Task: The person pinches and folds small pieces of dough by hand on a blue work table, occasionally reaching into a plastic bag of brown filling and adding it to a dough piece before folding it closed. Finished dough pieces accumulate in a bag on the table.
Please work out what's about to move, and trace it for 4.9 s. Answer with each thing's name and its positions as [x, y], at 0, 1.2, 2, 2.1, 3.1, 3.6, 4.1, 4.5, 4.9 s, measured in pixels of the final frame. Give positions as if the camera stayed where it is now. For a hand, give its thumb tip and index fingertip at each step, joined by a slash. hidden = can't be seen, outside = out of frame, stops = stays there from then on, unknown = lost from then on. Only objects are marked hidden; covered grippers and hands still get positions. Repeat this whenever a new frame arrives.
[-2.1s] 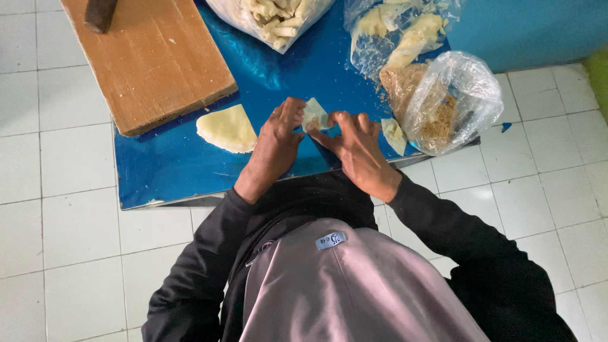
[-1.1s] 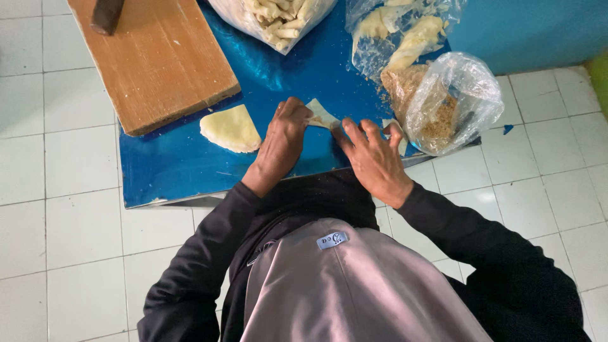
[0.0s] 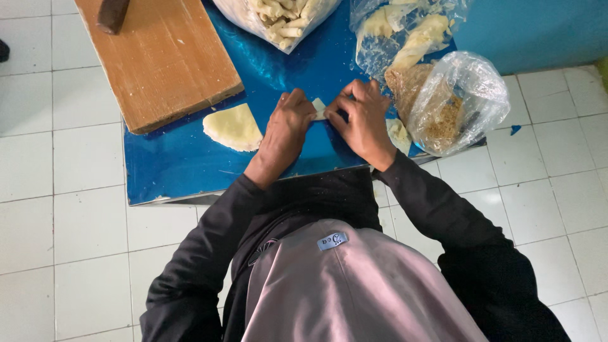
stack of pale dough wrappers: [234, 127] [234, 127] [234, 127] [234, 127] [234, 127] [235, 130] [251, 128] [256, 135] [366, 106]
left hand: [312, 116]/[313, 115] [316, 111]/[310, 111] [308, 112]/[309, 101] [308, 110]/[310, 102] [241, 112]/[239, 91] [223, 128]/[208, 121] [234, 116]/[231, 115] [248, 134]/[242, 114] [236, 134]/[230, 110]
right hand: [328, 115]/[332, 115] [320, 113]/[321, 111] [324, 109]/[324, 104] [325, 109]/[323, 104] [324, 105]/[319, 98] [287, 18]/[280, 12] [257, 118]/[256, 113] [259, 134]/[248, 96] [356, 101]/[368, 74]

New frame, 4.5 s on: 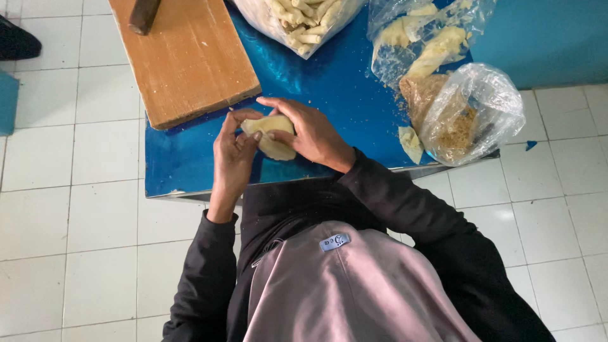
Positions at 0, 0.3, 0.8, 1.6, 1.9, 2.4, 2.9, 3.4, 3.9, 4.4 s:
stack of pale dough wrappers: [272, 135] [380, 113] [319, 93] [309, 121] [298, 119] [302, 133] [303, 134] [302, 132] [258, 124] [251, 123]
thin dough wrapper: hidden hidden hidden hidden hidden [308, 119] [306, 120] [322, 117] [331, 127] [332, 129]
left hand: [261, 135]/[257, 116] [250, 135]/[246, 111] [244, 114]/[250, 105] [294, 120]/[303, 104] [274, 120]/[289, 115] [302, 128]/[290, 120] [303, 128]/[292, 119] [290, 125]/[286, 115] [242, 115]/[229, 100] [239, 119]/[220, 99]
right hand: [272, 135]/[264, 99] [369, 108]/[382, 82] [321, 88]/[331, 72] [312, 118]/[310, 94] [306, 129]/[306, 117] [320, 125]/[315, 126] [322, 126]/[316, 126] [350, 115]/[344, 114] [338, 149]/[326, 135] [404, 41]/[388, 41]

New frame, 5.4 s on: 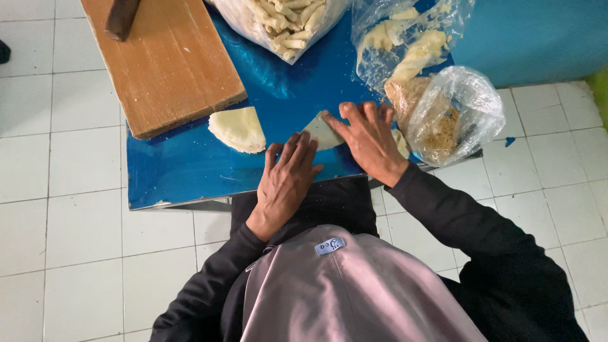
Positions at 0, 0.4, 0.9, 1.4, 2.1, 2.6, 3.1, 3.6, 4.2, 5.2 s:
left hand: [318, 168]/[312, 141] [319, 168]/[313, 140] [312, 151]/[304, 136] [300, 138]/[295, 134] [301, 137]/[297, 124] [310, 133]/[303, 116] [319, 151]/[314, 127] [317, 146]/[318, 131] [313, 139]/[317, 130] [315, 128]/[316, 126]
right hand: [350, 125]/[326, 114] [351, 134]/[316, 126] [348, 129]/[316, 124] [459, 109]/[446, 110] [453, 105]/[453, 101] [320, 139]/[319, 133] [361, 151]/[329, 148] [355, 139]/[344, 132] [365, 154]/[338, 148] [329, 129]/[333, 127]

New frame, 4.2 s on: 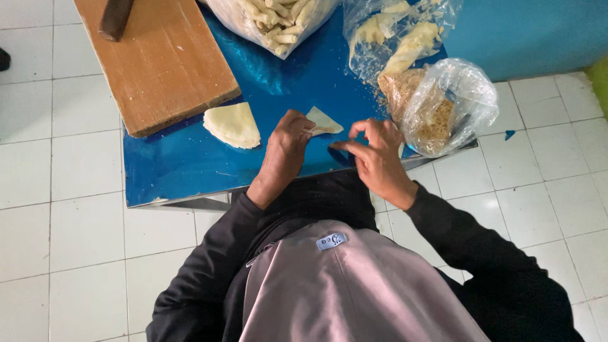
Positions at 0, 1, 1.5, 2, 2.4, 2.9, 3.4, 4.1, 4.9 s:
stack of pale dough wrappers: [234, 124] [234, 124] [234, 124] [234, 124] [234, 124] [234, 124] [234, 124] [239, 126] [247, 123]
thin dough wrapper: [322, 123] [318, 122] [318, 120] [316, 121] [314, 120] [315, 117] [314, 106] hidden hidden
left hand: [309, 134]/[313, 125] [311, 123]/[312, 122] [317, 130]/[313, 127] [317, 131]/[315, 119] [312, 129]/[312, 117] [310, 121]/[311, 111] [273, 116]/[273, 95] [223, 133]/[212, 116] [236, 126]/[217, 118]
right hand: [362, 148]/[334, 143] [325, 125]/[329, 122] [322, 131]/[324, 126] [321, 123]/[322, 121] [322, 124]/[322, 118] [327, 118]/[322, 110] [328, 113]/[316, 99] [280, 45]/[275, 40] [310, 84]/[308, 81]

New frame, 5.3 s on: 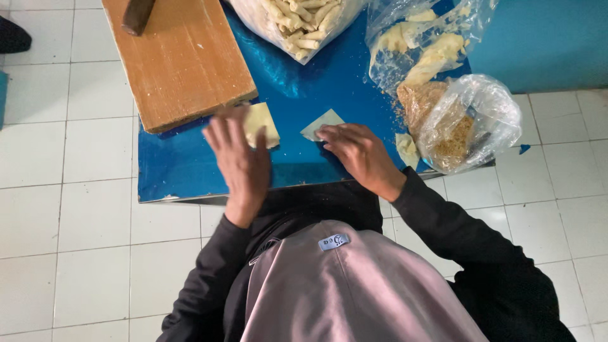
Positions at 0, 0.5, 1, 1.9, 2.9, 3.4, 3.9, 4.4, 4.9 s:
left hand: [268, 132]/[253, 109] [321, 156]/[318, 134] [322, 155]/[317, 133] [313, 136]/[301, 129] [314, 132]/[314, 116] [316, 127]/[314, 108] [319, 141]/[320, 117] [316, 124]/[321, 116] [319, 133]/[326, 124]
right hand: [331, 144]/[322, 132] [387, 48]/[368, 57] [390, 93]/[357, 96] [357, 133]/[330, 122] [462, 121]/[463, 123] [328, 127]/[331, 123] [367, 149]/[329, 143] [362, 161]/[338, 149] [355, 148]/[339, 131]

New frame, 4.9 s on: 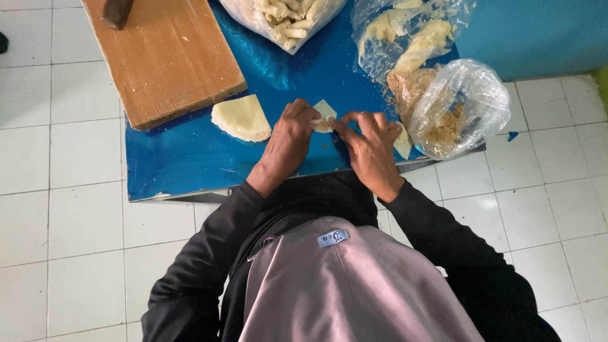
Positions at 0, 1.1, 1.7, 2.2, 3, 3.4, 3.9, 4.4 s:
thin dough wrapper: [323, 117] [323, 113] [322, 114] [324, 113] [323, 109] [319, 101] [318, 96] hidden
left hand: [311, 125]/[318, 116] [311, 114]/[318, 110] [317, 116]/[315, 111] [317, 113]/[315, 110] [315, 111]/[319, 100] [307, 109]/[313, 89] [246, 119]/[242, 99] [218, 127]/[211, 104]
right hand: [348, 139]/[331, 122] [331, 116]/[326, 114] [323, 121]/[327, 119] [324, 120]/[329, 113] [329, 110]/[328, 103] [332, 106]/[325, 98] [326, 100]/[324, 94] [312, 45]/[311, 33]

